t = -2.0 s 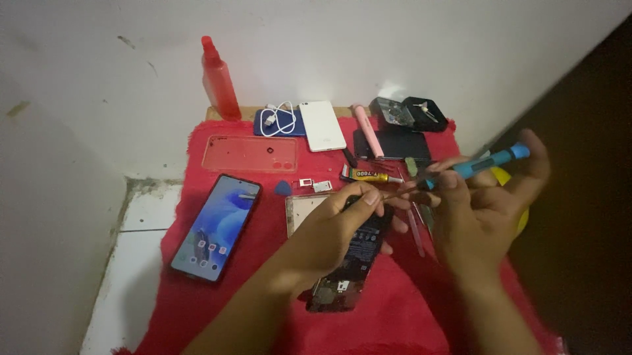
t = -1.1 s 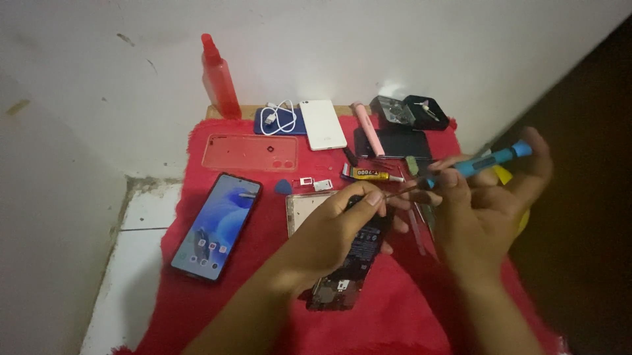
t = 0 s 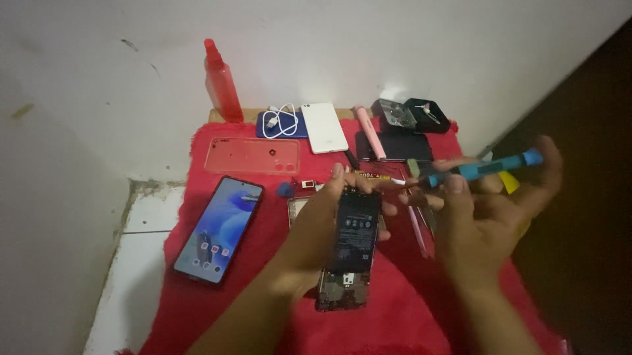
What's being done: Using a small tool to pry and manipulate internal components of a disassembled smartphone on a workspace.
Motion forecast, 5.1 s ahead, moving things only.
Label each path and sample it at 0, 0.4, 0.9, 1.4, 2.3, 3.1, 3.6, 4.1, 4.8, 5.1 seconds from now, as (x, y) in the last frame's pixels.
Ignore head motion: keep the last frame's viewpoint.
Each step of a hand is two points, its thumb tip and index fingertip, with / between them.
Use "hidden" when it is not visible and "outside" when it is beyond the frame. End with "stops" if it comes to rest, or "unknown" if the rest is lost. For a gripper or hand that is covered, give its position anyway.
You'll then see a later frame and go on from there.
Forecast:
blue precision screwdriver: (470, 173) (472, 182) (466, 178) (464, 177) (462, 177) (462, 178) (464, 178) (463, 177) (468, 181) (454, 203)
left hand: (340, 163)/(370, 193) (347, 186)/(361, 187) (362, 175)/(392, 200) (372, 183)/(387, 206) (372, 185)/(395, 191) (375, 185)/(389, 187) (371, 186)/(391, 195) (374, 188)/(385, 205) (348, 168)/(382, 196) (345, 188)/(376, 189)
right hand: (455, 175)/(539, 142) (453, 179)/(550, 156) (451, 179)/(544, 152) (451, 177)/(538, 150) (446, 177)/(533, 149) (449, 178)/(535, 152) (447, 177)/(536, 154) (452, 177)/(537, 151) (451, 178)/(546, 156) (432, 202)/(517, 190)

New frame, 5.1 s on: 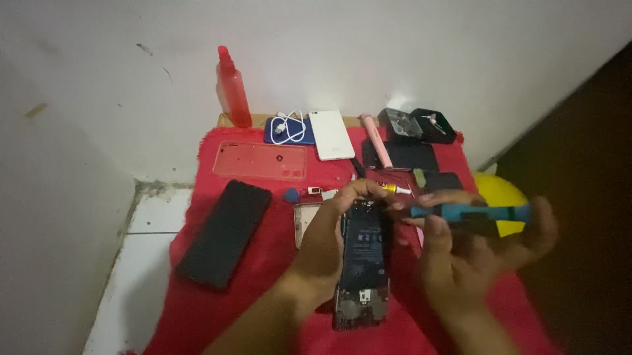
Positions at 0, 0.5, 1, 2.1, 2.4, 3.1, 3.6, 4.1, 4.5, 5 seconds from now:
blue precision screwdriver: (461, 213) (440, 222) (431, 223) (432, 238) (425, 244) (446, 271) (452, 271) (443, 271) (438, 275) (433, 263)
left hand: (353, 195)/(383, 197) (361, 188)/(385, 195) (350, 182)/(384, 193) (342, 189)/(385, 209) (346, 189)/(393, 206) (384, 235)/(412, 212) (377, 231)/(413, 212) (373, 226)/(409, 215) (370, 223)/(405, 215) (368, 218)/(399, 211)
right hand: (438, 212)/(524, 203) (411, 219)/(410, 209) (412, 218)/(482, 222) (438, 267)/(433, 239) (430, 260)/(464, 268) (455, 280)/(465, 290) (447, 303)/(460, 254) (451, 286)/(474, 291) (435, 298)/(452, 274) (423, 284)/(439, 259)

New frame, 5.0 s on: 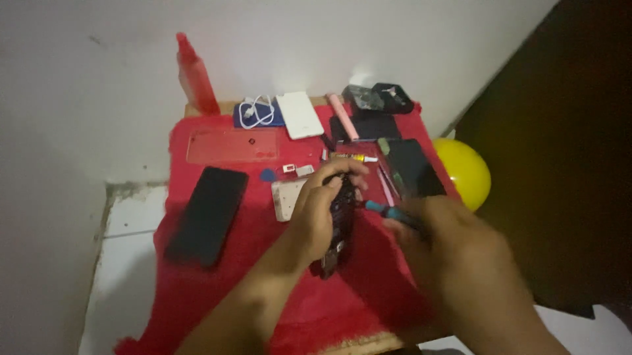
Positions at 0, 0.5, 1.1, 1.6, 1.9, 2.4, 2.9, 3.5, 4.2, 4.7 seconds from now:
disassembled smartphone with exposed battery: (339, 227) (338, 220) (364, 223) (362, 225) (362, 224) (355, 213) (351, 229) (337, 228) (324, 233) (324, 233)
blue precision screwdriver: (398, 215) (472, 213) (427, 253) (421, 263) (418, 259) (473, 253) (425, 254) (423, 261) (399, 251) (400, 252)
left hand: (338, 182)/(366, 174) (326, 164)/(358, 156) (362, 174)/(376, 153) (379, 178)/(387, 172) (376, 176)/(386, 170) (361, 165)/(383, 145) (349, 189)/(368, 179) (340, 164)/(350, 196) (346, 170)/(350, 176) (348, 169)/(350, 177)
right hand: (391, 233)/(403, 211) (461, 222)/(474, 208) (387, 245)/(415, 264) (380, 253)/(392, 268) (376, 251)/(395, 268) (475, 253)/(449, 244) (418, 256)/(413, 239) (408, 275)/(424, 248) (383, 260)/(386, 238) (385, 260)/(385, 236)

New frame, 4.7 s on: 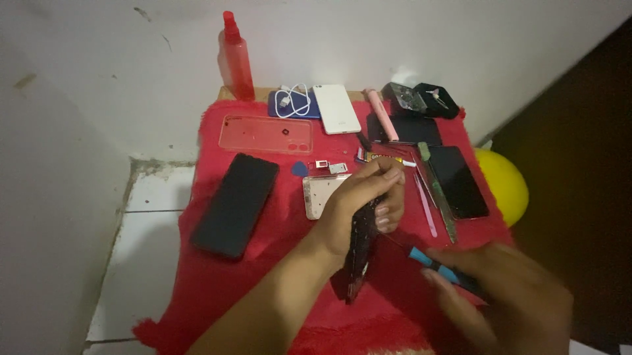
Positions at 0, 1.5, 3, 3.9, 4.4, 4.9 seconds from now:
blue precision screwdriver: (445, 272) (446, 272) (441, 272) (434, 268) (434, 266) (435, 263)
left hand: (396, 175)/(396, 184) (400, 181)/(397, 222) (404, 179)/(396, 220) stops
right hand: (426, 278)/(430, 252) (428, 282)/(426, 262) (417, 279)/(431, 271) (437, 279)/(429, 261) (408, 268)/(418, 262) (405, 260)/(434, 272)

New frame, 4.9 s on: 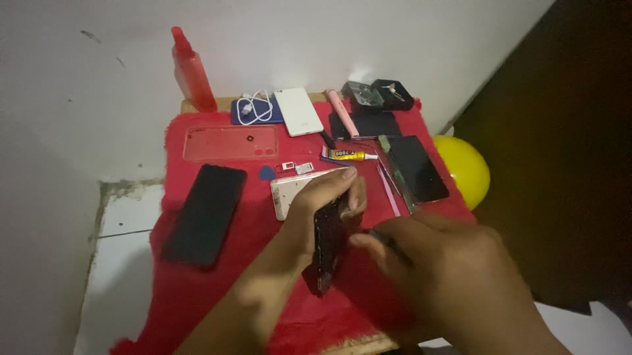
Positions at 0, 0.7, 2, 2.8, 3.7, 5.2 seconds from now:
disassembled smartphone with exposed battery: (329, 239) (361, 223) (259, 151) (254, 155) (296, 189) (314, 211)
blue precision screwdriver: (391, 247) (400, 262) (386, 163) (339, 148) (395, 139) (389, 147)
left hand: (353, 171)/(350, 208) (293, 142)/(361, 165) (205, 113)/(221, 89) (188, 110)/(221, 100) (276, 124)/(300, 134) (315, 139)/(338, 155)
right hand: (363, 248)/(391, 255) (341, 270)/(391, 222) (384, 178)/(385, 152) (317, 168)/(365, 109) (379, 148)/(425, 110) (374, 159)/(415, 117)

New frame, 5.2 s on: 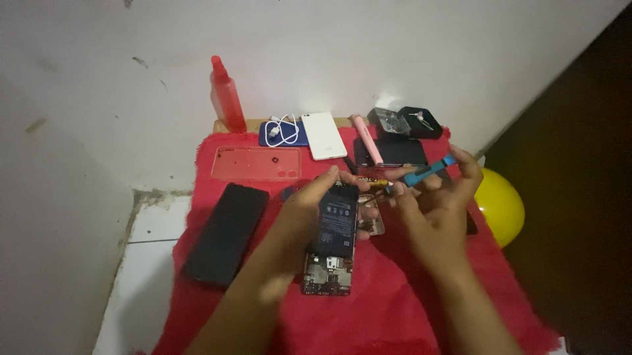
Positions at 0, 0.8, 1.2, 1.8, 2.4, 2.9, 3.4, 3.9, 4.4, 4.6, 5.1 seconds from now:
disassembled smartphone with exposed battery: (333, 240) (333, 240) (338, 249) (345, 252) (345, 250) (344, 250) (341, 250) (343, 250) (352, 234) (359, 232) (368, 231)
blue precision screwdriver: (414, 178) (415, 178) (434, 174) (427, 176) (432, 176) (431, 177) (430, 177) (427, 180) (465, 189) (476, 206) (465, 221)
left hand: (338, 167)/(360, 184) (338, 167)/(359, 184) (361, 185)/(373, 197) (367, 190)/(380, 203) (367, 191)/(375, 203) (365, 190)/(374, 199) (365, 192)/(368, 196) (367, 191)/(372, 198) (358, 192)/(370, 171) (369, 194)/(376, 166) (371, 195)/(376, 174)
right hand: (398, 189)/(443, 150) (400, 188)/(444, 150) (418, 181)/(472, 147) (412, 183)/(466, 151) (415, 182)/(472, 150) (414, 184)/(473, 151) (414, 185)/(476, 152) (409, 189)/(471, 155) (448, 190)/(541, 187) (459, 207)/(455, 183) (439, 216)/(447, 199)

